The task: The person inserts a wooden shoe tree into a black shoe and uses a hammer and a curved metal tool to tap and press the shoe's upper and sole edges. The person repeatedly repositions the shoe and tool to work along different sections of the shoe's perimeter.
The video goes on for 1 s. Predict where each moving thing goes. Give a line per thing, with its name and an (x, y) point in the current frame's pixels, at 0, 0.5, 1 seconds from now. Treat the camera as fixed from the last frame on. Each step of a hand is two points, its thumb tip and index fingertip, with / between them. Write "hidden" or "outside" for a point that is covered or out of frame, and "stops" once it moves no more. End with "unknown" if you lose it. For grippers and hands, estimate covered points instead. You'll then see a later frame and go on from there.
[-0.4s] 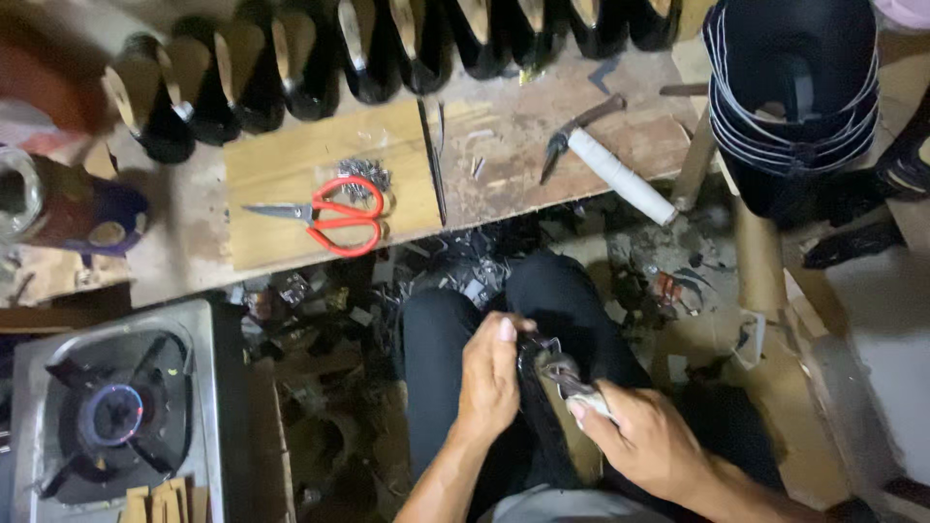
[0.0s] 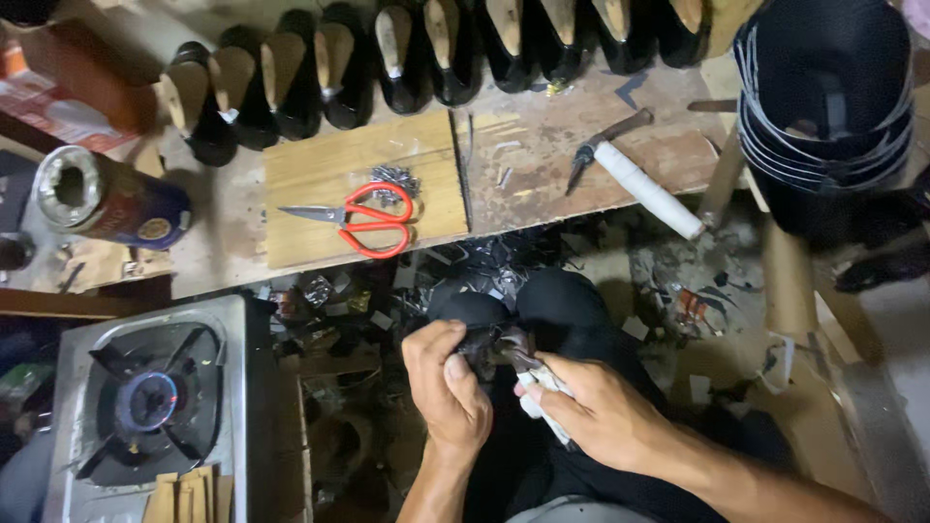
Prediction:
black shoe on wooden last: (487, 356) (469, 362) (479, 375)
metal lasting pliers with white-wrapped handle: (538, 381) (501, 369) (503, 391)
right hand: (542, 394)/(533, 395) (515, 390)/(497, 338) (512, 410)/(504, 375)

